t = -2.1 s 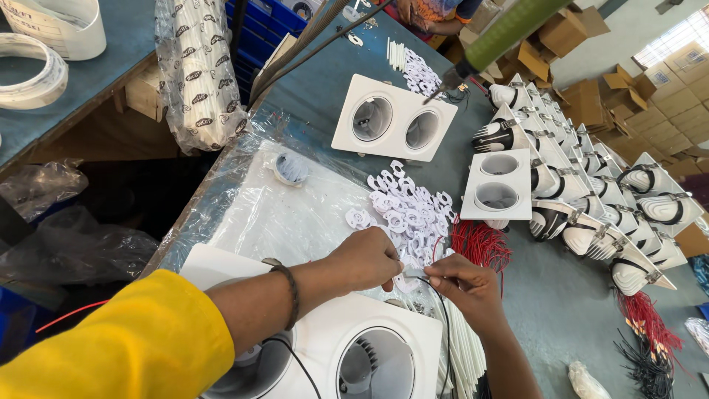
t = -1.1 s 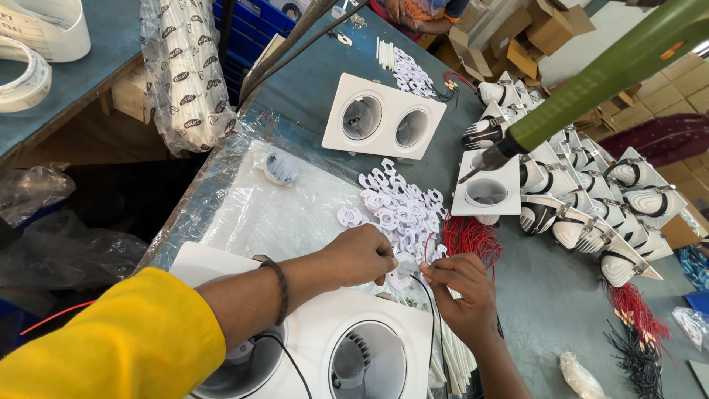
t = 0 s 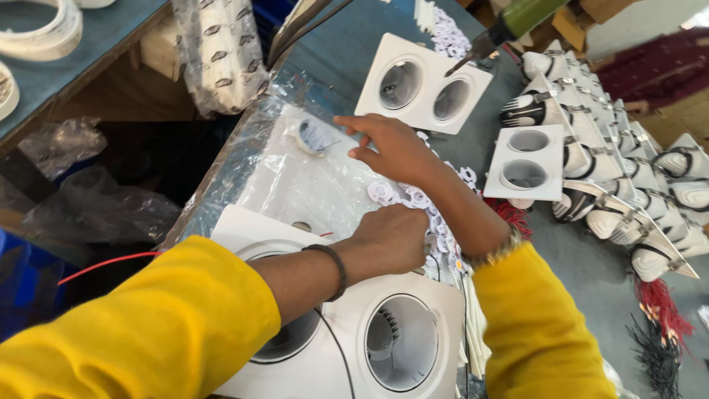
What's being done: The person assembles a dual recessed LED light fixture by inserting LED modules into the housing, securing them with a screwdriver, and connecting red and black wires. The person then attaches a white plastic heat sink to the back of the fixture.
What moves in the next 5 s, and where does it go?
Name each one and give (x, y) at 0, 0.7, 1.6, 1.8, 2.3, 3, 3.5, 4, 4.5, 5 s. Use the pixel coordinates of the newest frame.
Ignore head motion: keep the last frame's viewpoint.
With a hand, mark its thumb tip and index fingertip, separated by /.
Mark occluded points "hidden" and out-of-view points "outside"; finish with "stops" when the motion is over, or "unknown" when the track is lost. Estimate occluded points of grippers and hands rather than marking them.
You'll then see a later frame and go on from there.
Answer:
LED module with white holder and red and black wires: (428, 242) (444, 317) (412, 345) (406, 336) (392, 341) (393, 331) (395, 327) (395, 324) (393, 328) (394, 332)
left hand: (413, 251)/(411, 239) (431, 321)/(422, 316) (404, 365)/(389, 352) outside/(364, 344) outside/(345, 350) outside/(371, 342) outside/(369, 344) outside/(370, 340) outside/(365, 344) outside/(363, 347)
right hand: (352, 157)/(338, 123) (433, 388)/(448, 384) (435, 357)/(425, 349) (430, 359)/(411, 341) (420, 363)/(411, 346) (415, 356)/(392, 325) (505, 356)/(508, 352) (478, 353)/(477, 340) (471, 346)/(470, 333) (465, 342)/(463, 328)

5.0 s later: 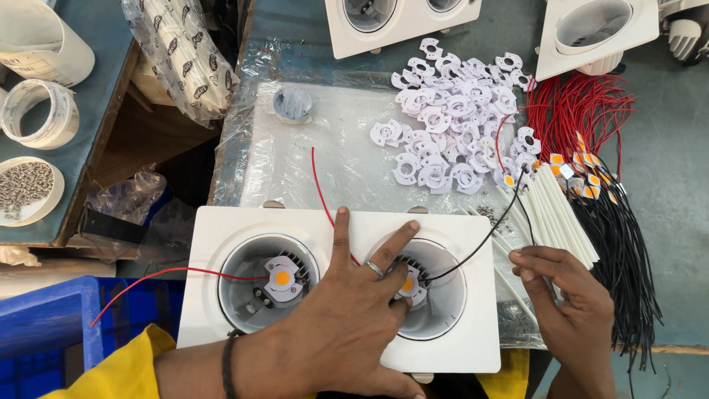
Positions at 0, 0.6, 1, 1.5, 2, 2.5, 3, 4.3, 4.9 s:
left hand: outside/(381, 305) outside/(381, 304) outside/(378, 303) outside/(376, 300) outside/(388, 303) outside/(396, 294) (422, 397)/(394, 295) (407, 363)/(400, 303) (418, 398)/(381, 303)
right hand: (525, 270)/(517, 254) (512, 271)/(504, 253) (511, 270)/(502, 253) (506, 271)/(497, 255) (505, 272)/(497, 255) (505, 270)/(498, 256) (504, 265)/(500, 251) (522, 225)/(532, 223) (552, 274)/(552, 259)

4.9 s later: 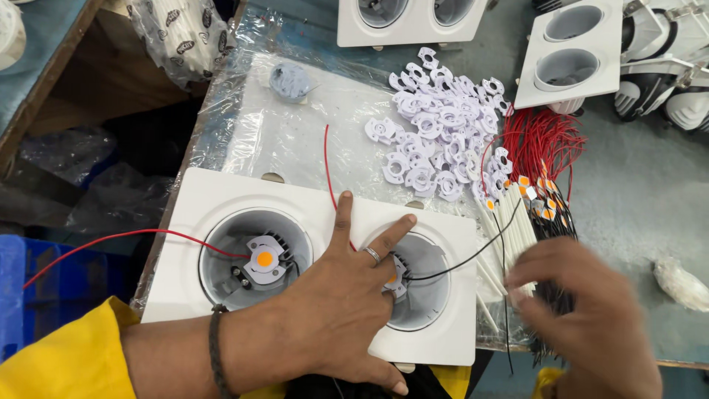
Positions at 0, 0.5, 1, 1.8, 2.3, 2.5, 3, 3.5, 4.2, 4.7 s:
green electric screwdriver: hidden hidden hidden hidden (651, 70) (603, 271) (583, 279) (579, 314) (618, 278) (614, 267)
left hand: (397, 397)/(360, 301) (397, 398)/(363, 302) (393, 398)/(357, 307) (389, 398)/(351, 304) (388, 397)/(350, 308) (389, 397)/(348, 312) (395, 391)/(348, 311) (390, 395)/(347, 314) (392, 395)/(354, 300) (395, 381)/(362, 295)
right hand: (518, 288)/(520, 275) (426, 282)/(429, 271) (411, 304)/(410, 293) (485, 169)/(483, 142) outside outside/(620, 209) outside/(560, 271) (630, 366)/(556, 296) outside/(569, 275) outside/(559, 254)

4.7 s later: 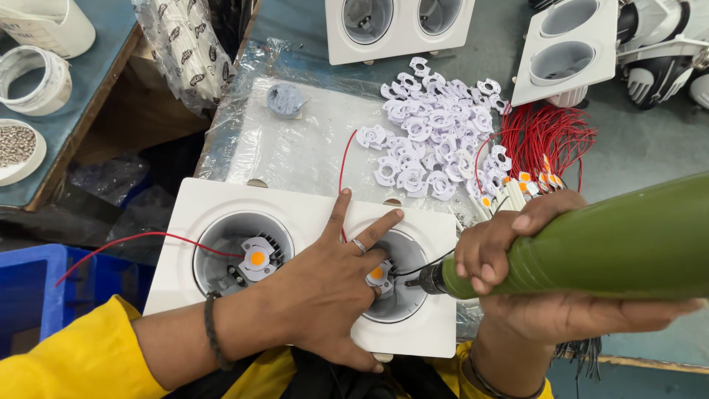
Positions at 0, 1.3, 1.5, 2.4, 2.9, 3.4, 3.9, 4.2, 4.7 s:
LED module with white holder and red and black wires: (378, 274) (389, 286) (389, 286) (389, 286) (376, 276) (377, 275) (383, 268) stops
green electric screwdriver: (587, 249) (522, 226) (522, 222) (533, 196) (598, 214) (579, 213) (547, 202) (527, 185) (515, 193)
left hand: (378, 372)/(352, 293) (464, 219)/(470, 218) (468, 220)/(470, 220) (395, 256)/(404, 248) (370, 286)/(365, 278) (373, 290)/(367, 278) (358, 262)/(373, 259) (354, 262)/(363, 250) (360, 252)/(365, 245)
right hand: outside/(528, 239) (601, 316)/(459, 242) (599, 313)/(462, 238) (584, 258)/(459, 195) outside/(531, 214) outside/(543, 209) (660, 276)/(473, 199) (607, 246)/(449, 190) (594, 249)/(438, 202)

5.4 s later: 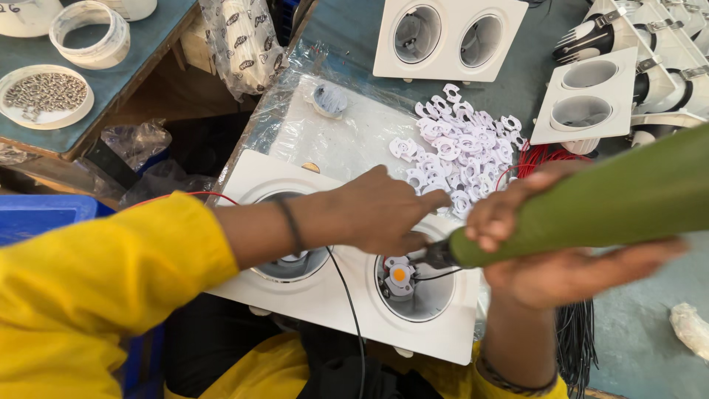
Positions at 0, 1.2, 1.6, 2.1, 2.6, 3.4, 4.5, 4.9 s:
green electric screwdriver: (593, 205) (563, 292) (536, 297) (552, 311) (536, 300) (555, 279) (561, 250) (550, 198)
white dual recessed light housing: (349, 255) (340, 252) (336, 253) (340, 253) (340, 253) (344, 256) (344, 257) (349, 270)
left hand: (417, 246)/(438, 204) (433, 242)/(421, 208) (429, 243)/(421, 210) (431, 241)/(421, 209) (430, 244)/(421, 209) (433, 244)/(422, 211) (429, 240)/(427, 205) (372, 215)/(385, 160)
right hand: (697, 258)/(538, 194) (675, 356)/(530, 274) (576, 358)/(494, 275) (606, 360)/(543, 285) (587, 350)/(515, 274) (685, 377)/(509, 261) (651, 324)/(492, 231) outside/(528, 179)

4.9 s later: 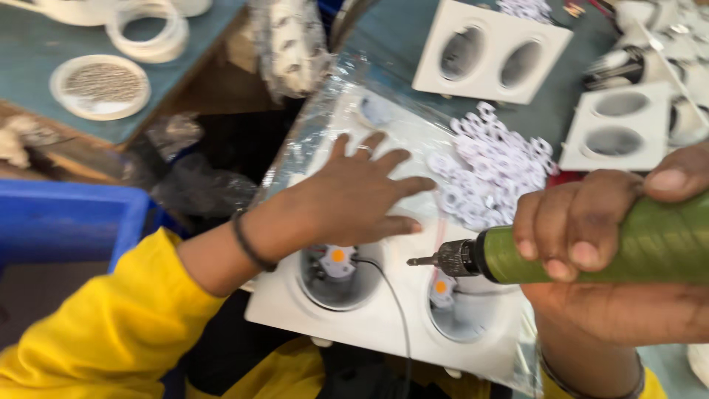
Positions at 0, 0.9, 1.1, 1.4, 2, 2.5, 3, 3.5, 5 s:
green electric screwdriver: (626, 235) (466, 213) (460, 214) (456, 212) (460, 216) (475, 230) (469, 232) (485, 219) (582, 127)
white dual recessed light housing: (393, 283) (407, 281) (408, 280) (409, 283) (408, 286) (406, 285) (405, 284) (407, 285) (412, 280)
left hand: (420, 231)/(438, 178) (378, 205)/(361, 192) (378, 207)/(360, 191) (378, 205)/(361, 191) (378, 205)/(363, 193) (382, 209)/(365, 193) (381, 208)/(366, 193) (382, 205)/(366, 191) (377, 225)/(358, 193)
right hand: outside/(606, 214) (580, 261)/(432, 209) (576, 265)/(429, 211) (568, 261)/(420, 212) (578, 265)/(421, 222) (584, 271)/(438, 222) (555, 280)/(407, 220) (594, 270)/(436, 208) (600, 151)/(590, 105)

